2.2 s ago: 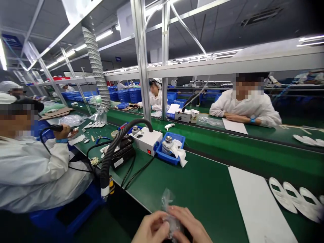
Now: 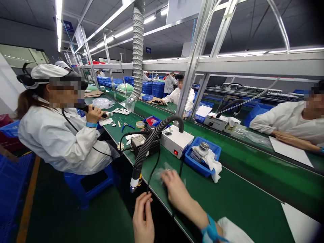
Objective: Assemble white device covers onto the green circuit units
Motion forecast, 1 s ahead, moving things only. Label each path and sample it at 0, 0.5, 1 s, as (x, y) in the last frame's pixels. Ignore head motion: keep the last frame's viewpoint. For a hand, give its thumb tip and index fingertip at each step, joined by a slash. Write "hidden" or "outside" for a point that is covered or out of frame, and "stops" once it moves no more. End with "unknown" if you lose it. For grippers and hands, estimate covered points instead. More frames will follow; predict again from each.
crumpled clear plastic film: (165, 174) (152, 206) (156, 200)
left hand: (148, 202)/(150, 197) (153, 221)/(153, 222) (165, 226)/(161, 211)
right hand: (172, 185)/(161, 176) (168, 194)/(156, 192) (169, 208)/(159, 197)

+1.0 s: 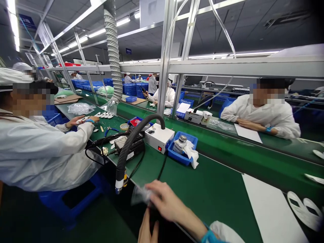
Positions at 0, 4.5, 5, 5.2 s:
clear film-covered sheet of lenses: hidden (295, 49) outside (250, 142)
right hand: (154, 200)/(143, 193) (309, 40)/(316, 40) unknown

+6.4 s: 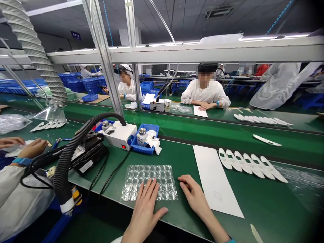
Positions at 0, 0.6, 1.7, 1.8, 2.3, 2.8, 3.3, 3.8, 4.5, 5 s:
clear film-covered sheet of lenses: (150, 182) (150, 186) (154, 203) (156, 202) (157, 204) (157, 204) (157, 205) (157, 205) (157, 207) (158, 208)
left hand: (164, 206)/(160, 183) (148, 188)/(151, 187) (131, 173)/(134, 177) (135, 172)/(138, 176) (138, 172)/(139, 176) (138, 173)/(140, 177) (138, 172)/(142, 170) (139, 172)/(142, 173) (138, 174)/(144, 174) (140, 172)/(141, 172)
right hand: (181, 181)/(177, 181) (174, 171)/(174, 175) (166, 184)/(167, 189) (160, 175)/(159, 177) (145, 165)/(145, 168) stops

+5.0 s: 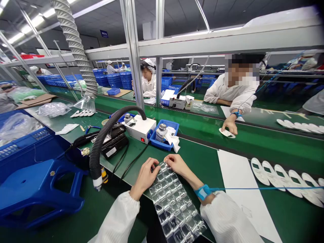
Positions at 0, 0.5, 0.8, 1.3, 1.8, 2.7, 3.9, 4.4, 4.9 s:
clear film-covered sheet of lenses: (175, 204) (175, 204) (174, 204) (174, 204) (173, 201) (175, 189) (177, 190) (173, 188) (177, 184)
left hand: (159, 166)/(160, 166) (159, 166)/(160, 165) (160, 164)/(160, 166) (159, 166)/(161, 170) (159, 169)/(163, 173) (153, 175)/(149, 176) (164, 175)/(163, 180) stops
right hand: (165, 160)/(164, 163) (165, 160)/(164, 163) (165, 160)/(163, 163) (167, 159)/(164, 163) (167, 159)/(163, 154) (198, 193)/(194, 180) (200, 191)/(196, 180) (190, 178)/(185, 180) (197, 191)/(188, 190)

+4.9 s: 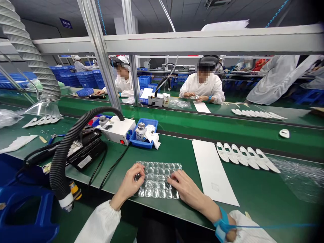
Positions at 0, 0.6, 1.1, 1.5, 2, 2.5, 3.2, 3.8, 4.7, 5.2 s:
clear film-covered sheet of lenses: (159, 180) (160, 180) (161, 179) (162, 181) (162, 181) (162, 183) (167, 189) (169, 186) (172, 183) (172, 183)
left hand: (144, 174)/(144, 179) (135, 179)/(142, 177) (160, 186)/(168, 176) (171, 195)/(174, 187) (171, 196)/(175, 188) (172, 198)/(177, 191) (180, 208)/(184, 199) (179, 203)/(182, 183) (150, 168)/(154, 169) (145, 176)/(156, 172)
right hand: (177, 182)/(169, 182) (183, 191)/(171, 187) (185, 197)/(173, 191) (191, 171)/(187, 172) (184, 163)/(183, 167) (172, 162)/(173, 167) (162, 157)/(164, 160) (177, 166)/(172, 163) (195, 178)/(190, 179) (200, 187)/(189, 183)

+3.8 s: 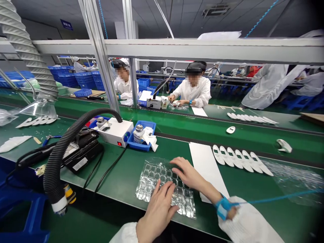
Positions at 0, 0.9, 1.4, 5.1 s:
clear film-covered sheet of lenses: (166, 188) (168, 186) (169, 186) (164, 181)
white device body with green circuit board: (284, 145) (284, 145) (284, 145) (197, 230)
white device cover with buttons: (231, 130) (231, 130) (231, 130) (239, 239)
left hand: (176, 206)/(178, 186) (147, 171)/(151, 171) (141, 179)/(153, 175) (182, 218)/(183, 215)
right hand: (174, 169)/(169, 165) (191, 180)/(187, 182) (196, 189)/(185, 186) outside

